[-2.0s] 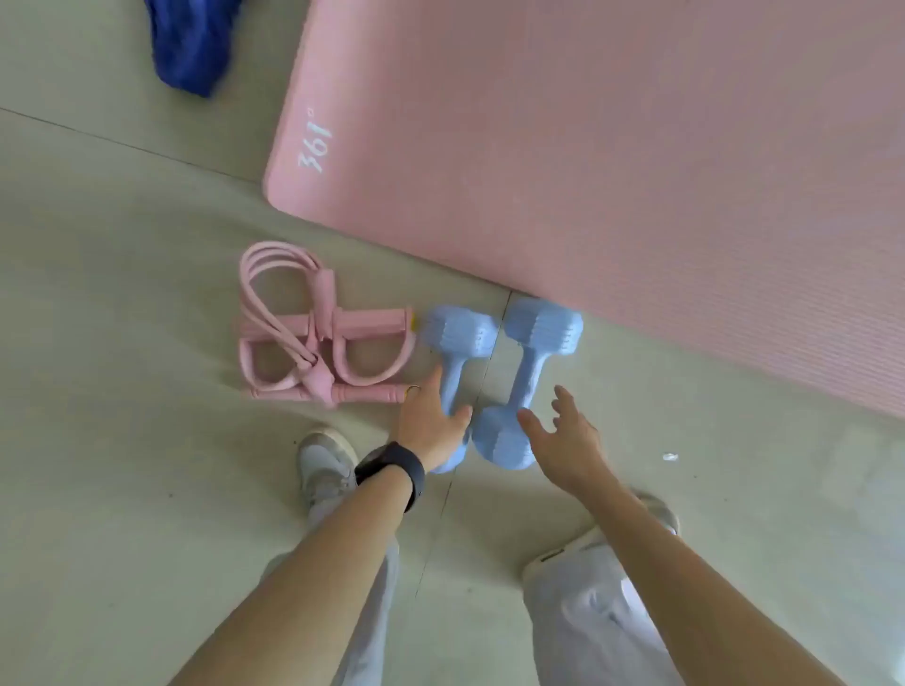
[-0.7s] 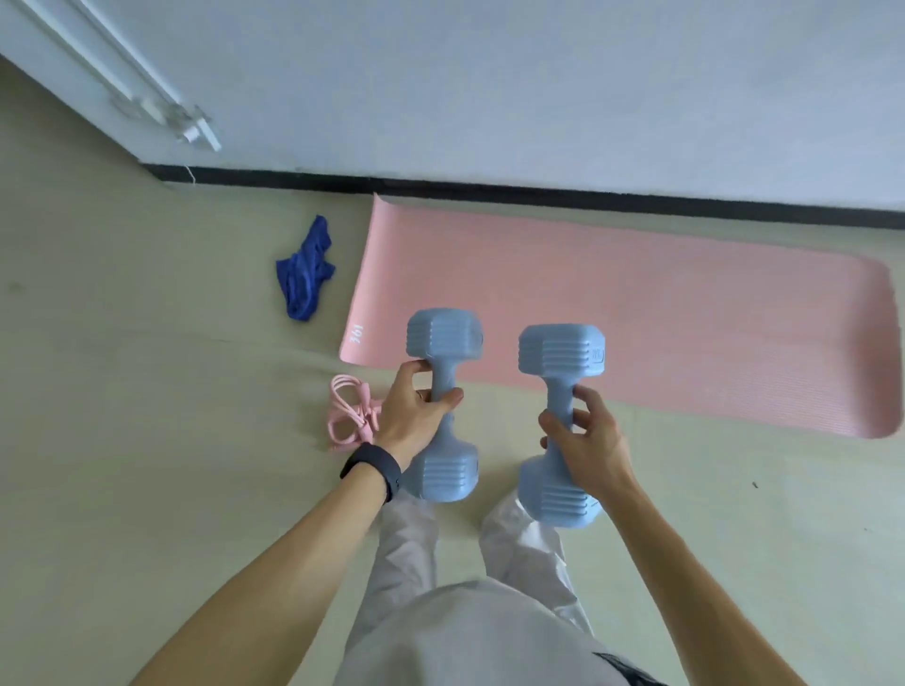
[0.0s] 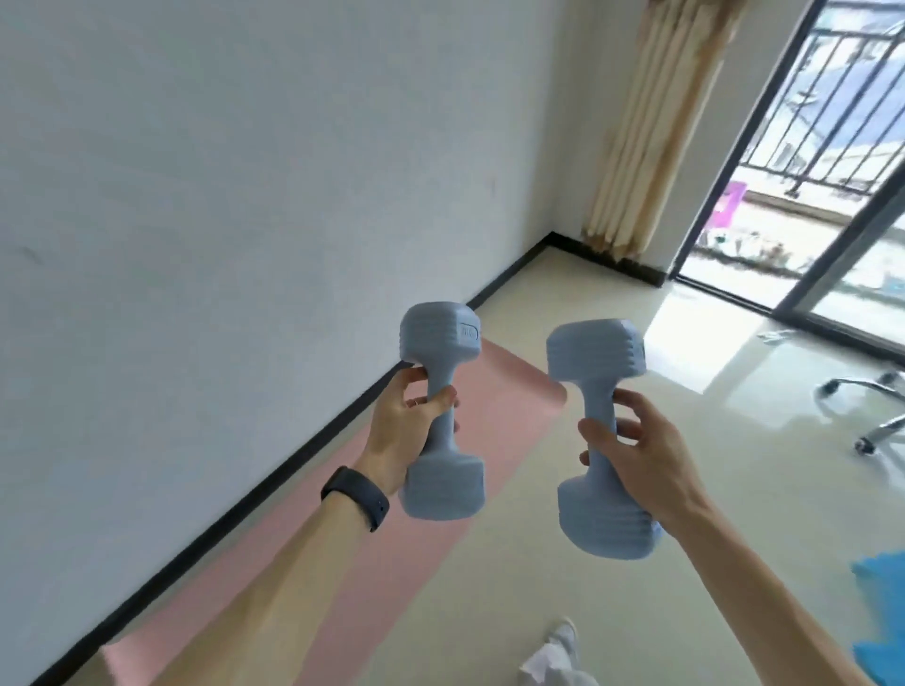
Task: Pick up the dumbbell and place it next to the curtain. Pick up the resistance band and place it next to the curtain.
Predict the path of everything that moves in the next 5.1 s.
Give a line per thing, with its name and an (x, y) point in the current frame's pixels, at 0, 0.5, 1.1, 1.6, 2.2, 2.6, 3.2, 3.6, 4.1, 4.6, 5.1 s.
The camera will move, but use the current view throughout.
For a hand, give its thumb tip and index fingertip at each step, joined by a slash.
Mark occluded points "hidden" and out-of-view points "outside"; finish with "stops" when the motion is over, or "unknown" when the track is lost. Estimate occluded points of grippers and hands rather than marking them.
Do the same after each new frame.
light blue dumbbell: (441, 410) (648, 254) (706, 155) (705, 139) (671, 185) (649, 222) (621, 286) (623, 293) (631, 280) stops
light blue dumbbell: (601, 436) (812, 272) (819, 161) (795, 141) (732, 173) (686, 216) (653, 286) (647, 291) (653, 276) (663, 253) (663, 253)
left hand: (453, 393)/(444, 381) (680, 228)/(670, 218) (735, 127)/(728, 123) (731, 112)/(723, 111) (689, 160)/(682, 160) (664, 202)/(659, 202) (633, 273)/(630, 270) (636, 278)/(630, 278) (642, 273)/(640, 271) (686, 181)/(689, 181) (677, 115)/(675, 111)
right hand: (584, 423)/(591, 399) (805, 256)/(816, 237) (813, 147)/(824, 133) (792, 127)/(799, 121) (728, 164)/(731, 163) (684, 210)/(686, 213) (651, 280)/(653, 283) (646, 285)/(648, 287) (653, 276)/(654, 281) (710, 171)/(709, 173) (717, 94)/(713, 93)

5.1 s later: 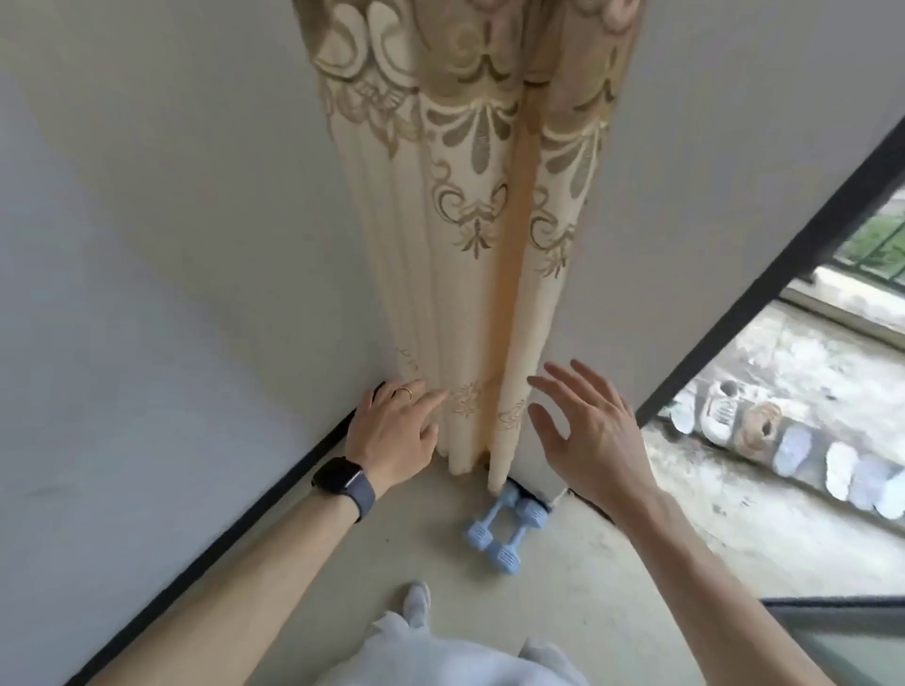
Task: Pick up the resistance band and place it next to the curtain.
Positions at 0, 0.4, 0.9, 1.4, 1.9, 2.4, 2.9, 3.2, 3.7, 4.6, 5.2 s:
left hand: (433, 422)/(443, 387) outside unknown
right hand: (534, 408)/(531, 382) outside/(129, 641) unknown

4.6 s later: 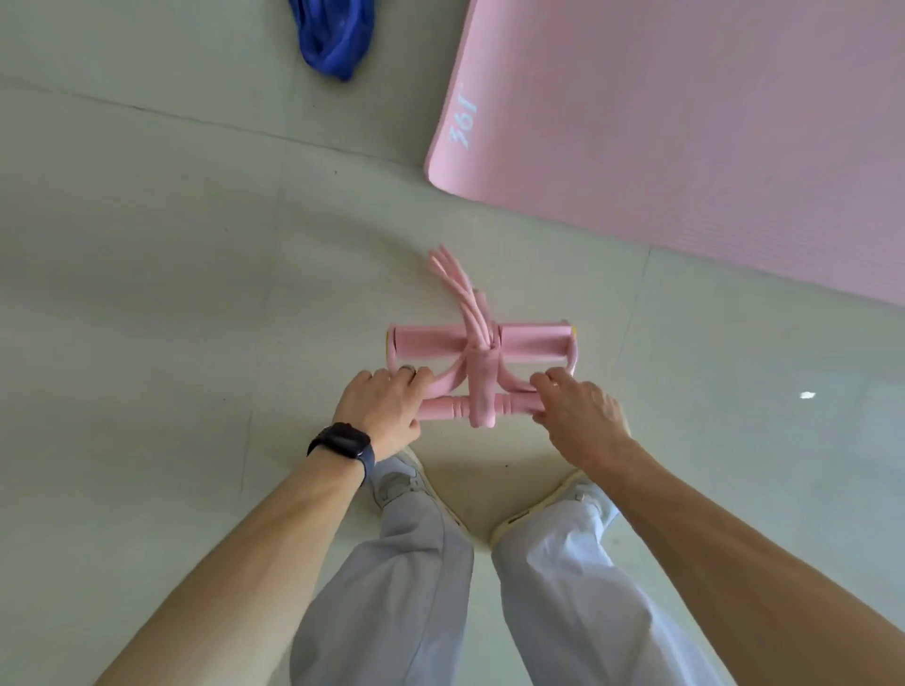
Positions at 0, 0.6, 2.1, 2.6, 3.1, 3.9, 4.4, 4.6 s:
pink resistance band: (481, 361) hidden hidden hidden hidden hidden outside outside

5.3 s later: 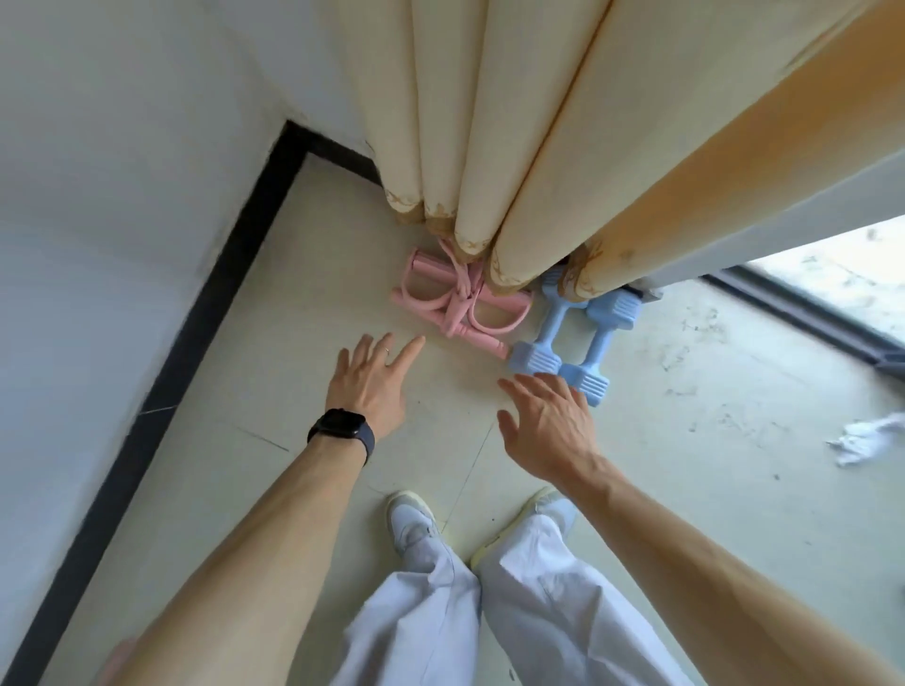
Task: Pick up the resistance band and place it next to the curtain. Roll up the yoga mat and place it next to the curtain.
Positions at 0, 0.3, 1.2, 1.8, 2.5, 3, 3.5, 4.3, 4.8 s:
pink yoga mat: (116, 661) (116, 661) (116, 661) (116, 661) (116, 661) (116, 661) (116, 661) (116, 661) outside
left hand: (392, 383)/(414, 331) (347, 582)/(362, 479) unknown
right hand: (500, 413)/(503, 379) outside/(668, 616) unknown

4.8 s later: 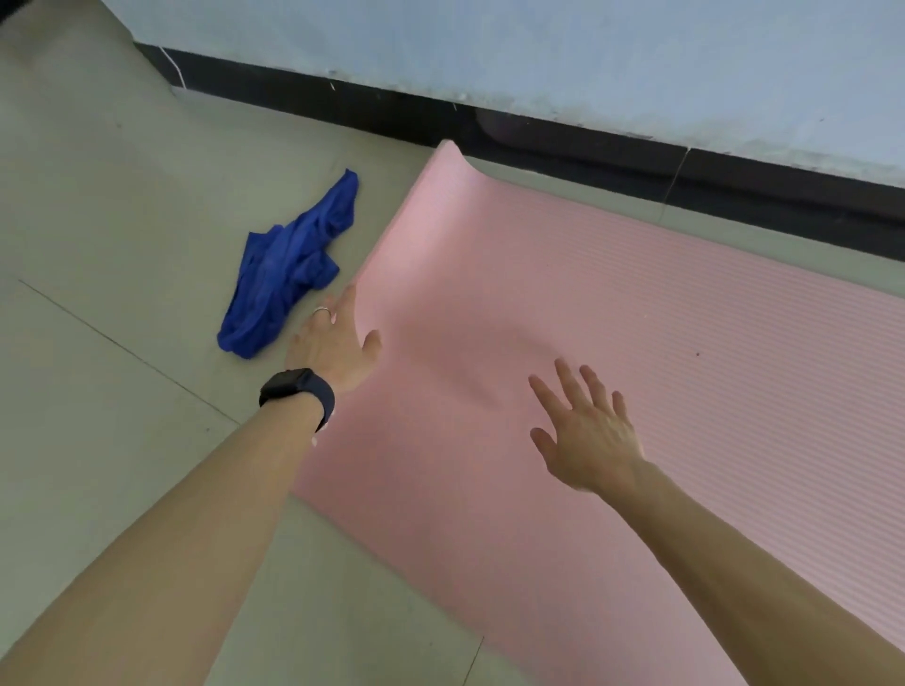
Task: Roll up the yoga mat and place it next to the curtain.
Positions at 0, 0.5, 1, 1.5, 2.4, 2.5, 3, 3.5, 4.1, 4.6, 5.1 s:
pink yoga mat: (651, 410) (611, 383) (610, 389) (591, 387) (546, 366) (549, 355) (515, 379) (532, 389) (563, 376) (644, 383) (679, 408)
left hand: (373, 329)/(346, 284) (368, 302)/(361, 296) (376, 347)/(381, 321) (371, 344)/(393, 339) (364, 362)/(365, 336) (365, 370)/(373, 343) (370, 359)/(371, 336) (404, 365)/(402, 334) (413, 345)/(392, 337) (454, 374)/(457, 351) (503, 424)/(487, 380)
right hand: (533, 423)/(537, 368) (487, 384)/(490, 336) (487, 384)/(491, 335) (438, 289)/(443, 310) (416, 294)/(410, 287) (410, 292)/(409, 305) (405, 278)/(389, 276) (441, 293)/(422, 292) (462, 320)/(437, 309) (498, 358)/(447, 310) (548, 397)/(492, 337)

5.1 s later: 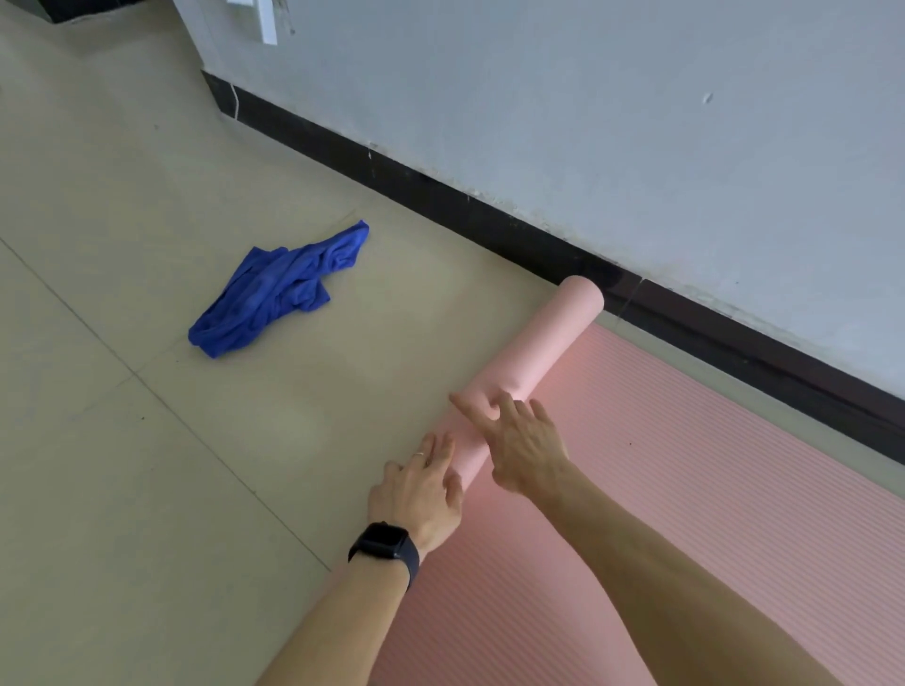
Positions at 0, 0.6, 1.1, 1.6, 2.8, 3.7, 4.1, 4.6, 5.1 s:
pink yoga mat: (608, 509) (727, 602) (812, 658) outside outside outside outside outside hidden
left hand: (454, 470)/(448, 426) (529, 537)/(522, 499) (576, 577)/(561, 520) (649, 610)/(654, 569) outside outside outside outside outside
right hand: (498, 455)/(461, 388) (564, 518)/(543, 454) (642, 562)/(614, 497) (717, 599)/(690, 550) outside outside outside outside unknown

